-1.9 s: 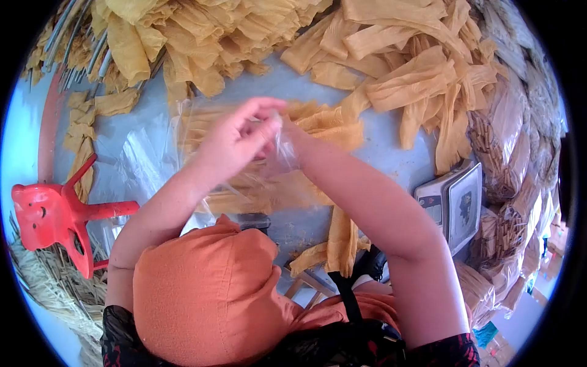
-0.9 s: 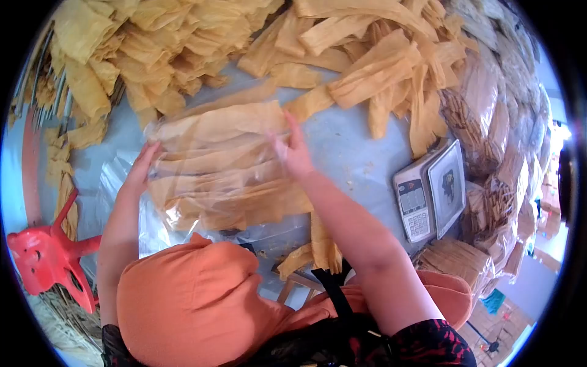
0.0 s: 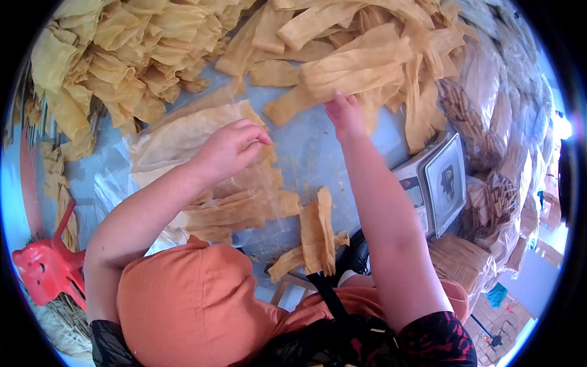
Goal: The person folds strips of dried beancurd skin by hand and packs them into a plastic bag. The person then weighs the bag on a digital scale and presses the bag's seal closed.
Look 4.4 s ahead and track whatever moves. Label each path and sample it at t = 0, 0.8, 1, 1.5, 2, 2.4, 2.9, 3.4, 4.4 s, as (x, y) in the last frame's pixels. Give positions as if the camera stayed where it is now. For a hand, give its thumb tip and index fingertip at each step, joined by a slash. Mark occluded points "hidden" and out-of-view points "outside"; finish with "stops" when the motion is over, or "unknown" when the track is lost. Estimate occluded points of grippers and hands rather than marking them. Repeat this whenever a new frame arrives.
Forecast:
bunch of dried beancurd strips: (353, 69) (442, 305) outside (473, 301) (437, 204) (426, 166) (420, 178) (404, 156) (377, 159)
left hand: (257, 147)/(264, 142) (420, 355)/(446, 324) outside unknown
right hand: (334, 93)/(336, 94) (514, 275)/(485, 239) unknown

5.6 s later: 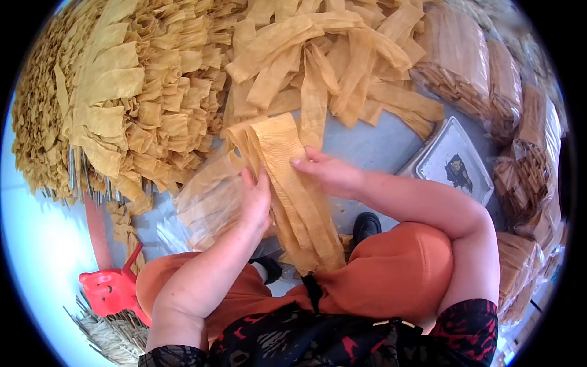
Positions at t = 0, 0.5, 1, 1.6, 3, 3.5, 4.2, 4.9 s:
bunch of dried beancurd strips: (292, 191) (284, 181) (271, 177) (277, 179) (277, 172) (289, 166) (284, 171) (278, 168)
left hand: (265, 163)/(260, 158) (279, 157)/(260, 147) (263, 156)/(249, 149) (275, 164)/(260, 155) (261, 149)/(242, 139) (256, 145)/(247, 145) (253, 135)/(271, 132) (268, 146)/(260, 134)
right hand: (293, 159)/(283, 157) (304, 129)/(304, 115) (336, 118)/(334, 110) (311, 167)/(302, 152) (310, 157)/(308, 158) (296, 147)/(299, 126) (284, 162)/(283, 125) (362, 103)/(383, 85)

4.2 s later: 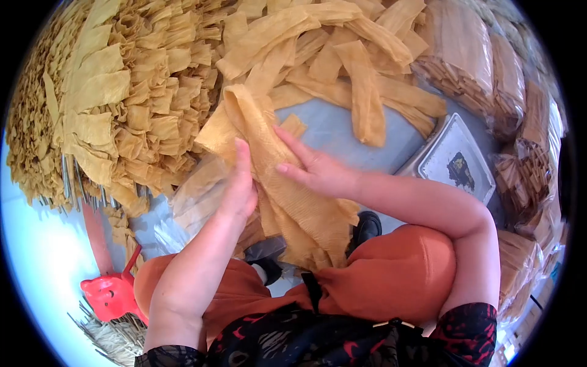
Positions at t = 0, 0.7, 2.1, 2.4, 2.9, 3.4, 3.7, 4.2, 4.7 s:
clear plastic bag of beancurd strips: (202, 197) (202, 197) (202, 197) (202, 197) (202, 197) (220, 210) (217, 219) (203, 227) (210, 217)
bunch of dried beancurd strips: (280, 179) (274, 175) (267, 290) (248, 339) (229, 261) (241, 209) (217, 206) (201, 215) (184, 218)
left hand: (245, 141)/(265, 135) (262, 152)/(253, 137) (199, 239)/(225, 195) (141, 289)/(189, 212) (181, 195)/(224, 172) (219, 196)/(218, 195) (187, 213)/(184, 203) (186, 223)/(180, 201) (208, 221)/(206, 203)
right hand: (280, 170)/(277, 128) (362, 98)/(383, 80) (283, 285)/(273, 214) (211, 343)/(215, 235) (241, 239)/(247, 181) (265, 201)/(270, 164) (259, 206)/(248, 182) (231, 204)/(212, 201) (221, 204)/(211, 178)

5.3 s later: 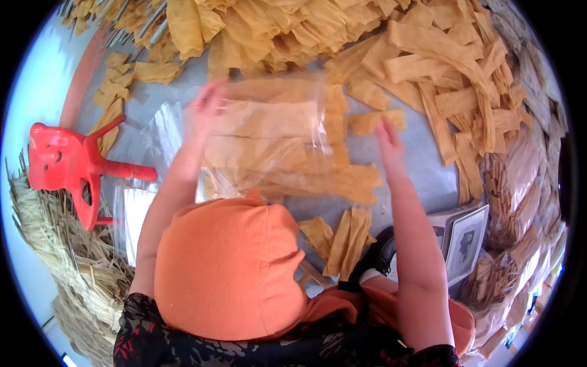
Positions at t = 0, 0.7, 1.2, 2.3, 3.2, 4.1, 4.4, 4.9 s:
clear plastic bag of beancurd strips: (266, 138) (265, 136) (271, 136) (280, 119) stops
bunch of dried beancurd strips: (437, 124) (437, 124) (437, 124) (437, 124) (437, 124) (444, 134) (447, 143) (404, 111)
left hand: (221, 91)/(223, 81) (182, 121)/(190, 130) (204, 113)/(193, 111) (475, 304)/(498, 232) (452, 167)/(453, 153) (436, 170)/(461, 155) (460, 148)/(474, 134) (442, 112)/(430, 104)
right hand: (375, 127)/(382, 120) (381, 147)/(380, 150) (345, 140)/(350, 135) (500, 276)/(503, 247) (445, 178)/(447, 173) (469, 181)/(457, 172) (492, 178)/(475, 165) (449, 183)/(464, 171)

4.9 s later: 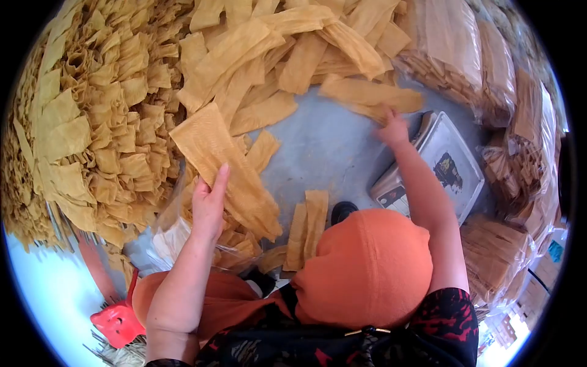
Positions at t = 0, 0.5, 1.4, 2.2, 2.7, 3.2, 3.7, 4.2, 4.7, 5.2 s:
bunch of dried beancurd strips: (227, 170) (228, 183) (265, 212) (239, 200) (249, 213) (244, 245) (222, 261) (211, 244) (208, 235) (199, 247)
left hand: (222, 167)/(223, 157) (224, 179)/(227, 171) (247, 199)/(254, 186) (221, 188)/(223, 176) (211, 194)/(224, 185) (197, 250)/(209, 220) (166, 252)/(175, 227) (187, 232)/(190, 217) (177, 218)/(189, 208) (150, 239)/(163, 221)
right hand: (376, 132)/(383, 103) (334, 167)/(324, 142) (283, 229)/(269, 221) (303, 148)/(309, 136) (300, 232)/(291, 220) (299, 287)/(284, 258) (179, 286)/(185, 220) (219, 176)/(229, 141) (262, 166)/(250, 147) (201, 253)/(185, 231)

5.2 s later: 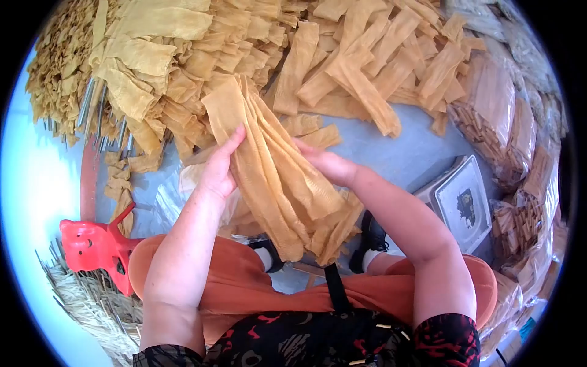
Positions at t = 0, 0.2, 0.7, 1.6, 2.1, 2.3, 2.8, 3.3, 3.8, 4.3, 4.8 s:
clear plastic bag of beancurd strips: (204, 183) (204, 183) (204, 183) (238, 181) (239, 195) (238, 196) (233, 195) (248, 188) (245, 186) stops
bunch of dried beancurd strips: (273, 167) (260, 172) (274, 203) (305, 171) (273, 185) (278, 182) (275, 175) (241, 178) (220, 178) (225, 174) (227, 171)
left hand: (242, 127)/(254, 126) (244, 135)/(248, 127) (231, 163)/(231, 131) (263, 170)/(250, 172) (218, 166)/(229, 164) (212, 162)/(226, 161) (223, 163)/(218, 163) (182, 162)/(184, 159) (168, 184)/(190, 183) (188, 198)/(202, 199) (183, 190)/(186, 189)
right hand: (284, 166)/(270, 146) (275, 160)/(280, 142) (283, 222)/(299, 152) (311, 185)/(312, 150) (281, 191)/(275, 166) (285, 187)/(279, 167) (273, 175)/(266, 162) (235, 160)/(235, 141) (248, 140)/(262, 128) (278, 138)/(284, 145) (277, 155)/(273, 164)

